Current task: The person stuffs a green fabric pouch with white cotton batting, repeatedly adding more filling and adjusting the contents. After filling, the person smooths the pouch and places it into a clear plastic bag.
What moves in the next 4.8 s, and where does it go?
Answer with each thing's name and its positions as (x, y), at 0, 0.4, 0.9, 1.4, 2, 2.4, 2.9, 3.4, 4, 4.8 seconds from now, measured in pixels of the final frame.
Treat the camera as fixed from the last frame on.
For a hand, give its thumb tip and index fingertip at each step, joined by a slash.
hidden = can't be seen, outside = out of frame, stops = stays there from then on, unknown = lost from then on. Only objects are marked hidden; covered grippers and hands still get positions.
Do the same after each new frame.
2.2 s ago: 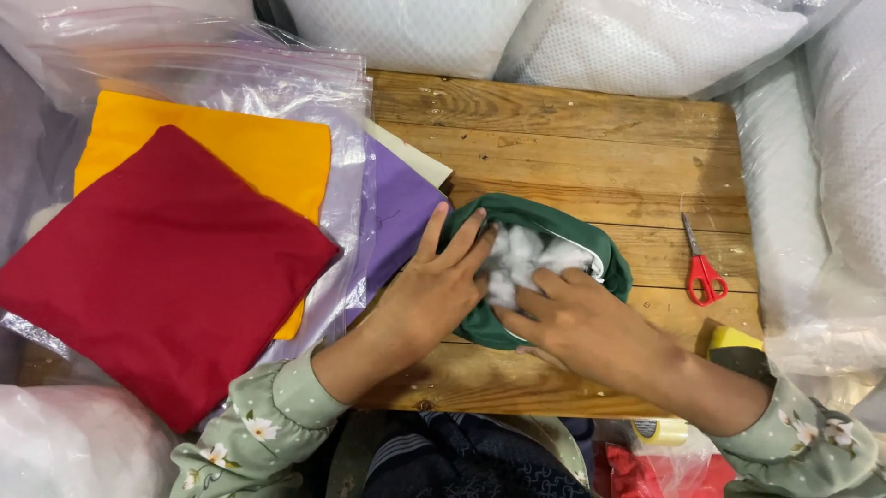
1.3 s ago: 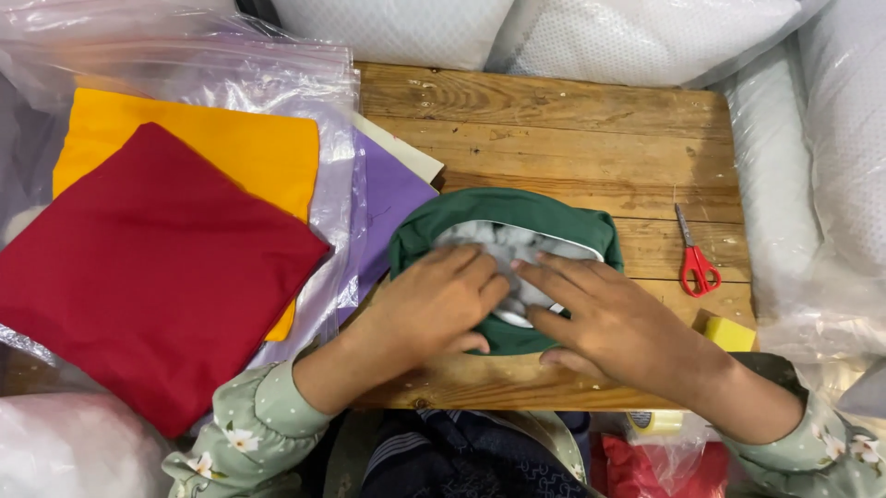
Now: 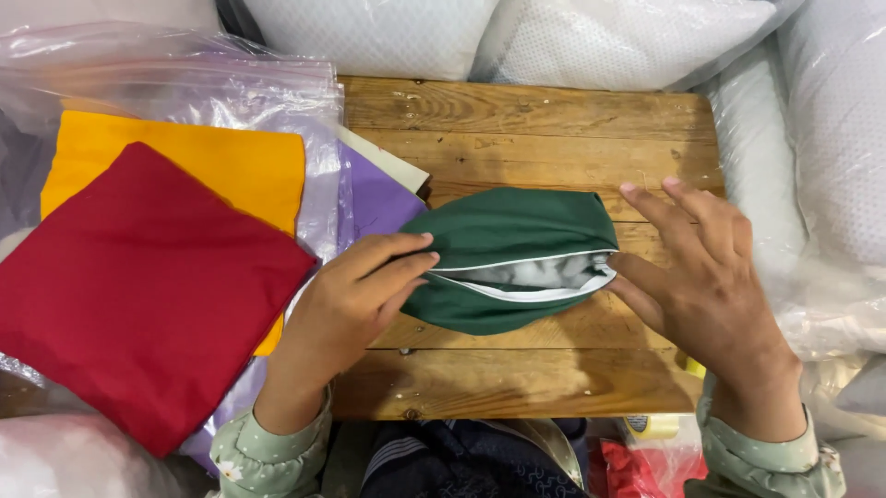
green fabric pouch: (507, 260) (503, 256) (495, 275) (458, 278) (467, 280) (460, 282) (461, 286) (461, 290) (514, 317) (531, 259)
white cotton batting: (533, 274) (543, 264) (558, 250) (461, 280) (467, 284) (471, 286) (465, 298) (473, 303) hidden hidden
left hand: (421, 278)/(435, 259) (378, 243)/(371, 234) (342, 216)/(337, 216) (615, 348)/(605, 313) (530, 301)/(531, 304) (598, 350)/(585, 323) (587, 368)/(582, 356) (561, 340)/(564, 346) (375, 279)/(384, 295) (429, 359)/(421, 314)
right hand: (596, 272)/(626, 267) (619, 289)/(636, 272) (659, 276)/(661, 261) (591, 328)/(616, 336) (595, 336)/(623, 362) (592, 336)/(605, 365) (599, 371)/(604, 377) (578, 358)/(583, 352) (676, 370)/(694, 370) (610, 336)/(614, 289)

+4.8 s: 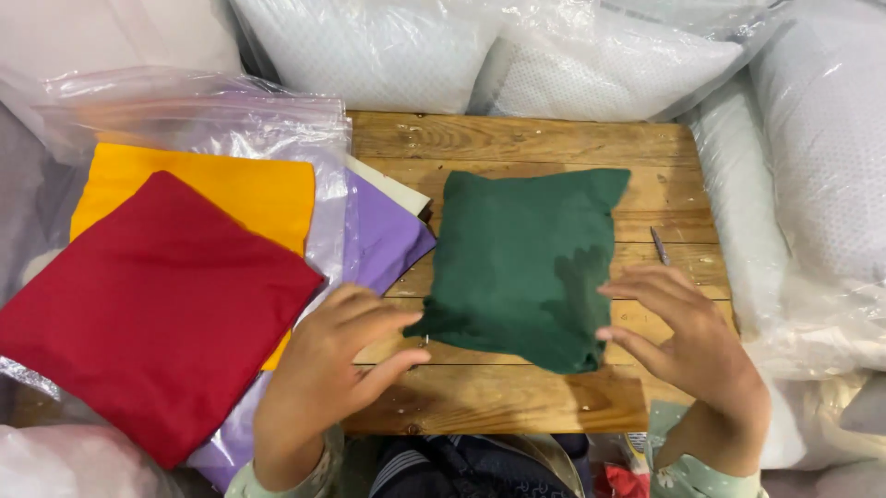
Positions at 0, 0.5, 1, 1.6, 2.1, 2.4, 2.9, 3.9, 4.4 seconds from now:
green fabric pouch: (523, 267) (534, 291) (526, 289) (489, 255) (488, 261) (486, 263) (492, 254) (534, 242) (469, 283)
left hand: (428, 357)/(420, 316) (529, 250)/(520, 208) (486, 223)/(447, 194) (482, 230)/(479, 189) (471, 224)/(475, 176) (438, 205)/(414, 190) (446, 216)/(436, 203) (400, 241)/(417, 225) (472, 274)/(468, 225)
right hand: (599, 338)/(601, 293) (516, 244)/(524, 207) (553, 245)/(591, 208) (486, 246)/(481, 218) (491, 227)/(498, 182) (494, 226)/(522, 184) (539, 223)/(547, 213) (584, 236)/(584, 211) (580, 273)/(561, 236)

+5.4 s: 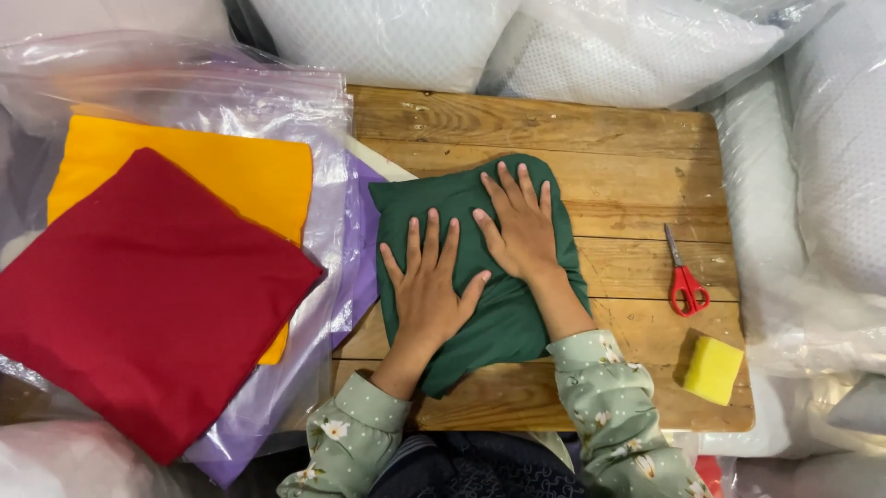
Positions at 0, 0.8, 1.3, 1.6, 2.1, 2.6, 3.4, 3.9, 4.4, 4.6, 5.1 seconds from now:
green fabric pouch: (482, 273) (481, 292) (518, 234) (553, 229) (488, 280) (489, 271) (492, 268) (491, 275) (489, 238) stops
yellow fabric cover: (219, 180) (219, 180) (219, 180) (219, 180) (219, 180) (219, 180) (219, 180) (219, 180) (219, 180) (221, 177) (202, 171)
dark red fabric cover: (152, 300) (152, 300) (152, 300) (152, 300) (152, 300) (152, 300) (152, 300) (152, 300) (152, 300) (152, 300) (133, 298)
left hand: (487, 274)/(454, 224) (429, 270)/(369, 230) (463, 238)/(442, 203) (453, 302)/(442, 286) (411, 266)/(430, 240) (463, 248)/(446, 205) (493, 253)/(479, 211) (481, 291)/(447, 239) (337, 212)/(337, 181) (325, 202)/(314, 188) (281, 178)/(286, 180)
right hand: (477, 212)/(482, 178) (538, 277)/(575, 224) (589, 249)/(595, 200) (680, 256)/(670, 239) (629, 250)/(620, 215) (510, 255)/(520, 213) (494, 249)/(495, 211) (496, 288)/(505, 238) (475, 293)/(482, 250) (477, 259)/(484, 219) (495, 266)/(489, 242)

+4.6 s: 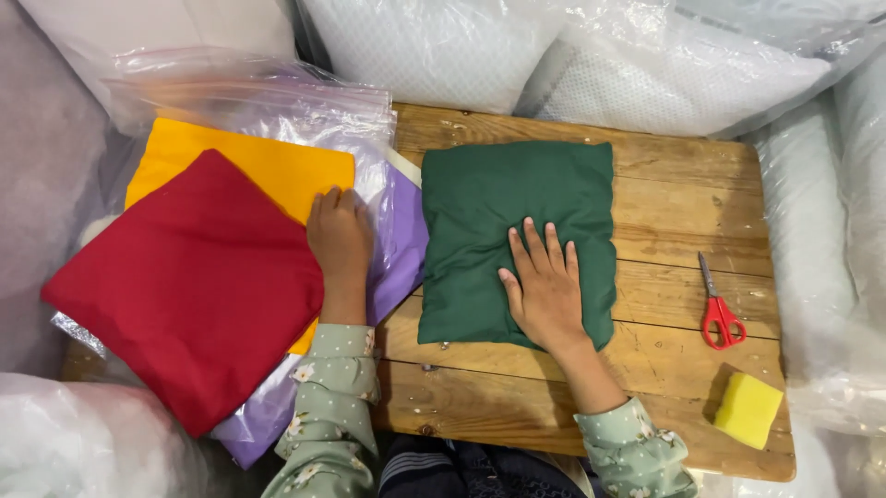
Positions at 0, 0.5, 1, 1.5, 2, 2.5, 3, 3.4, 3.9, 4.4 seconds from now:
clear plastic zip bag: (318, 134) (318, 134) (318, 134) (309, 205) (310, 192) (394, 150) (481, 201) (482, 208) (475, 202) (454, 199)
yellow fabric cover: (271, 180) (256, 172) (228, 193) (289, 200) stops
dark red fabric cover: (191, 288) (183, 282) (152, 290) (209, 269) stops
left hand: (362, 209)/(353, 196) (324, 183)/(329, 185) (251, 201)/(224, 198) (290, 182)/(281, 159) (234, 163)/(236, 168) (491, 245)/(502, 243) (516, 302)/(513, 308) (523, 310)/(500, 271) (446, 230)/(430, 218) (423, 231)/(432, 199)
right hand: (501, 272)/(511, 234) (518, 279)/(513, 255) (515, 279)/(510, 258) (515, 275)/(508, 257) (515, 275)/(509, 255) (546, 270)/(525, 243) (551, 268)/(597, 220) (524, 304)/(544, 273) (534, 286)/(552, 282) (619, 241)/(636, 225)

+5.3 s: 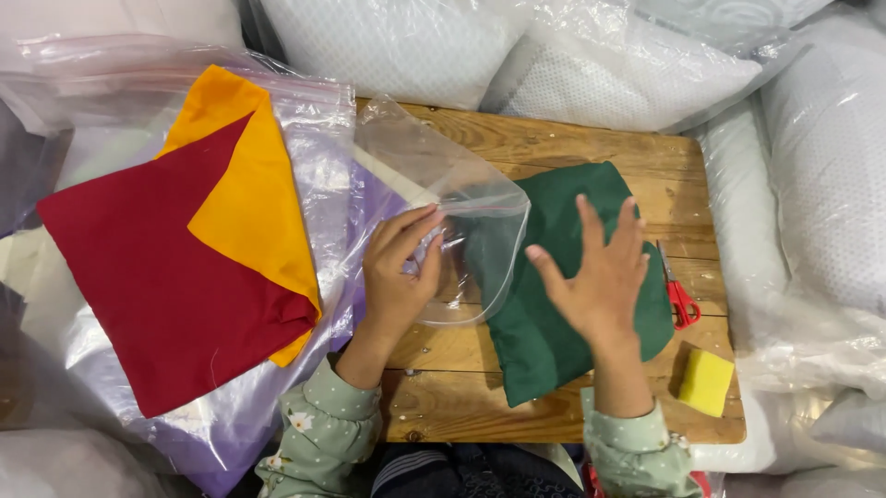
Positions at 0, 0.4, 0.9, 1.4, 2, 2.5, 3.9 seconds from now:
green fabric pouch: (570, 279) (589, 274) (617, 363) (600, 321) (565, 305) (536, 306) (518, 357)
clear plastic zip bag: (440, 208) (448, 208) (462, 209) (461, 208) (441, 203) (437, 256) (478, 252)
left hand: (439, 236)/(444, 214) (451, 243)/(462, 222) (474, 280)/(503, 236) (464, 328)/(528, 288) (454, 283)/(455, 281) (514, 359)/(502, 348) (561, 293)/(539, 275)
right hand: (527, 254)/(582, 200) (547, 256)/(623, 199) (644, 373)/(615, 315) (591, 327)/(536, 289) (493, 331)/(482, 283) (461, 304)/(460, 257) (532, 329)/(516, 318)

